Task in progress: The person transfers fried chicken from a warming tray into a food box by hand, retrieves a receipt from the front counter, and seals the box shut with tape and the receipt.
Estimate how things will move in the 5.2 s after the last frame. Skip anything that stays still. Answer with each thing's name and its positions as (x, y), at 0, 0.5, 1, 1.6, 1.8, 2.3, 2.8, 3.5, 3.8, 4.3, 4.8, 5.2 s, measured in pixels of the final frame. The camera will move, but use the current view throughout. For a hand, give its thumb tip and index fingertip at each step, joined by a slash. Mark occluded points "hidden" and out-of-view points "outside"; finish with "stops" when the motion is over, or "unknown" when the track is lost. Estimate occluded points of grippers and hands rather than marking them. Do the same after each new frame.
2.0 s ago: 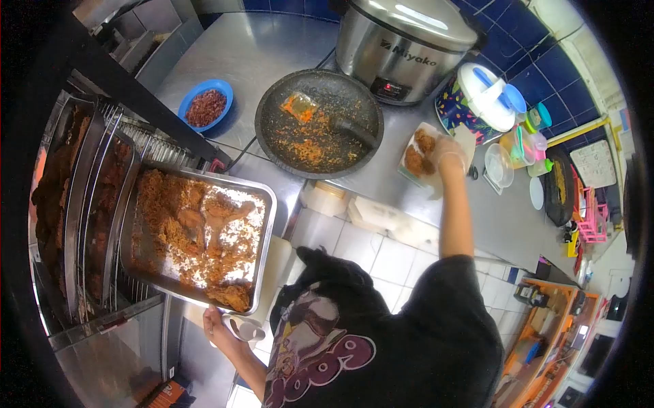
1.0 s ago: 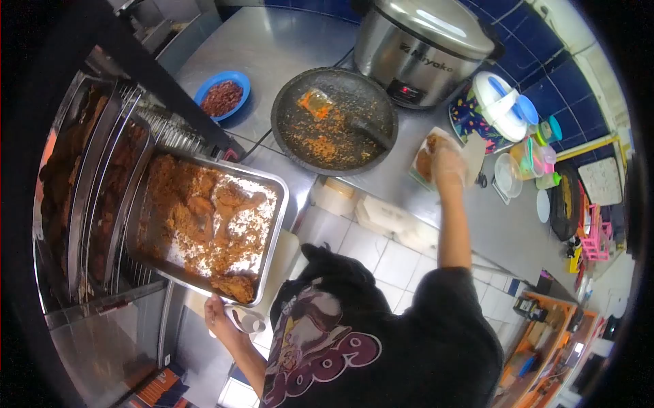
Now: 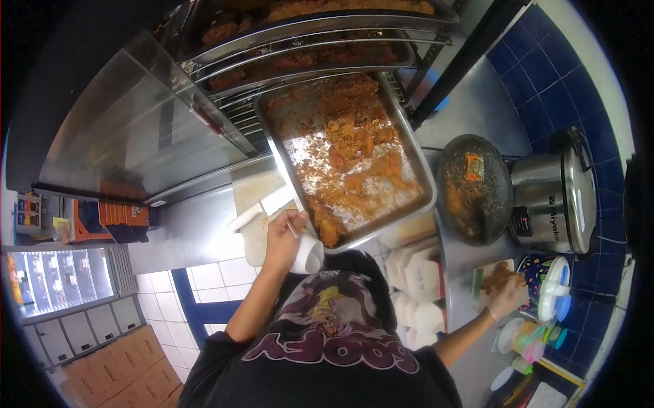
steel tray of fried chicken: (345, 158) (349, 159) (348, 152) (353, 160) (355, 161) (355, 159) (356, 161) (353, 158) (357, 159) (357, 157) (362, 157) (363, 162)
fried chicken wing: (326, 221) (326, 221) (327, 217) (370, 226) (420, 225) (511, 278) (492, 277) (492, 279) (484, 278) stops
right hand: (510, 278)/(519, 278) (362, 221)/(364, 192) (328, 233)/(347, 213) (388, 212)/(373, 209) (441, 224)/(425, 207) (508, 278)/(513, 279) (506, 272)/(508, 277) (498, 280)/(500, 275) (496, 277)/(500, 281) (490, 275)/(500, 280) (488, 275)/(497, 278) (488, 275)/(492, 277)

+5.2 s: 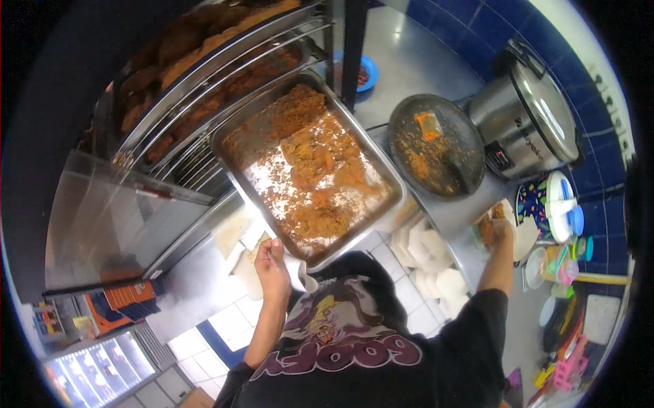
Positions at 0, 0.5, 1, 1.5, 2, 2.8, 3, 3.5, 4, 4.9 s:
steel tray of fried chicken: (309, 171) (286, 165) (286, 158) (287, 156) (290, 160) stops
curled white paper: (300, 275) (294, 259) (288, 259) (288, 260) (292, 261) (288, 258) stops
fried chicken wing: (488, 228) (492, 230) (490, 227) (512, 223) (413, 209) (386, 210) (393, 211) (376, 221) (411, 302) (414, 153)
left hand: (278, 240)/(281, 245) (260, 223)/(268, 226) (257, 225)/(260, 219) (261, 224)/(262, 219) (261, 223)/(265, 221) (260, 222)/(263, 223) (260, 222)/(263, 222) (258, 222)/(263, 221) stops
right hand: (488, 223)/(493, 222) (489, 222)/(489, 222) (503, 212)/(502, 213) (535, 220)/(527, 214) (434, 214)/(445, 193) (420, 213)/(408, 196) (416, 224)/(426, 194) (406, 232)/(409, 200) (461, 295)/(430, 235) (444, 162)/(436, 153)

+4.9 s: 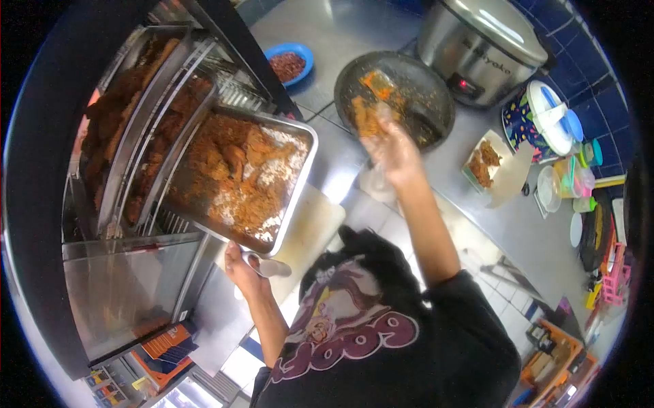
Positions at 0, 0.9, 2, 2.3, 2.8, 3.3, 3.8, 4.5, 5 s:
steel tray of fried chicken: (240, 178) (239, 176) (238, 174) (240, 174) (239, 178) (233, 187) (227, 191) (226, 203) (228, 197)
fried chicken wing: (368, 118) hidden (404, 88) stops
left hand: (231, 243)/(234, 238) (232, 244)/(235, 236) (230, 243)/(236, 237) (232, 242)/(239, 235) (232, 246)/(235, 239) (235, 245)/(243, 246) stops
right hand: (385, 117)/(377, 111) (477, 157)/(480, 154) (502, 163)/(507, 163) (496, 165)/(498, 166) (514, 134)/(522, 129) (258, 225)/(246, 194) (201, 197)/(199, 163) (193, 148)/(184, 130) (190, 171)/(179, 143)

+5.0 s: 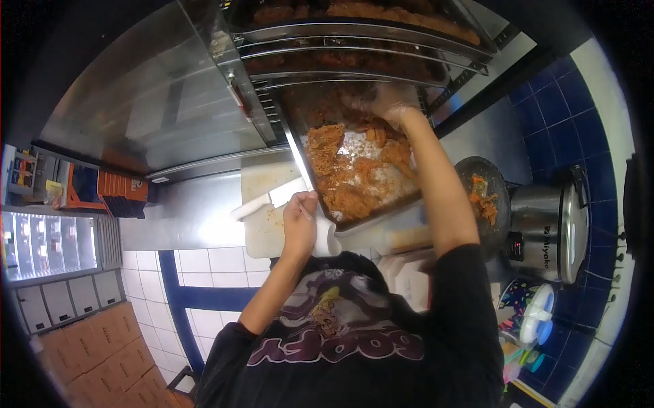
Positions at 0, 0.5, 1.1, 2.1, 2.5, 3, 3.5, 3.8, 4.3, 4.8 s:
fried chicken wing with pointed tip: hidden hidden hidden (401, 139) (401, 139) (401, 139) (388, 136) (385, 139) (385, 138) (412, 135)
right hand: (351, 99)/(363, 69) (377, 150)/(385, 139) (376, 150)/(381, 138) (421, 310)/(423, 293) (430, 306)/(435, 289) (362, 168)/(369, 158) (392, 131)/(397, 124) (388, 138)/(393, 137) (386, 137)/(386, 134) (347, 153)/(351, 140)

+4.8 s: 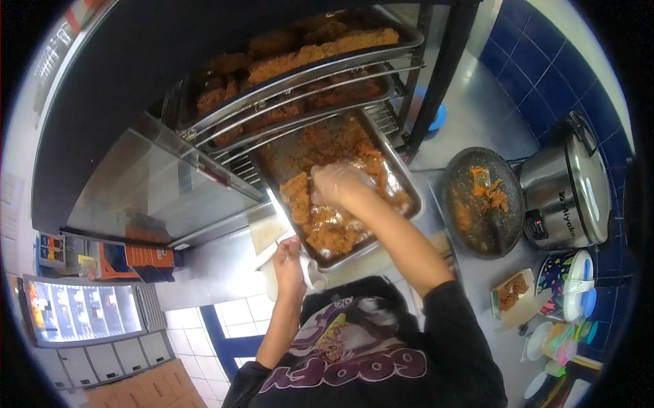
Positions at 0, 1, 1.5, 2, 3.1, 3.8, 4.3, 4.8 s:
large fried chicken piece: (296, 196) (296, 196) (296, 196) (296, 196) hidden hidden hidden (363, 202)
fried chicken drumstick: (375, 202) (375, 202) (375, 202) (375, 206) (358, 195) (427, 209) (430, 209) hidden
left hand: (295, 239)/(299, 240) (292, 237)/(298, 239) (292, 236)/(298, 240) (293, 236)/(298, 240) (293, 238)/(297, 238) (296, 238)/(302, 232) (288, 233)/(294, 230) (288, 232)/(296, 225)
right hand: (320, 194)/(323, 179) (329, 242)/(332, 224) (333, 241)/(329, 230) (386, 209)/(377, 186) (355, 193)/(351, 167) (420, 219)/(413, 187) (425, 230)/(417, 206) (378, 222)/(365, 206)

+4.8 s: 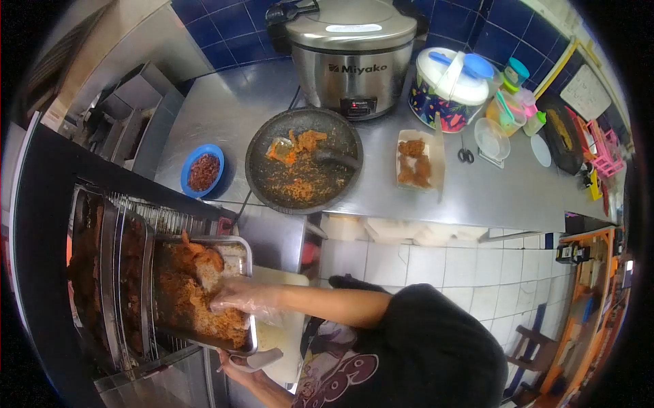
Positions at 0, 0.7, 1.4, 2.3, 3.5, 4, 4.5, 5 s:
steel tray of fried chicken: (202, 293) (199, 308) (197, 309) (200, 304) (206, 292) stops
large fried chicken piece: (200, 303) (189, 296) (191, 282) (222, 248) (199, 314) (327, 187) (409, 168) (408, 167)
right hand: (212, 306)/(212, 297) (187, 317)/(180, 287) (177, 293)/(172, 276) (208, 251)/(198, 252) (204, 328)/(204, 322) (338, 186)/(343, 172) (402, 165)/(409, 161) (409, 153)/(426, 145)

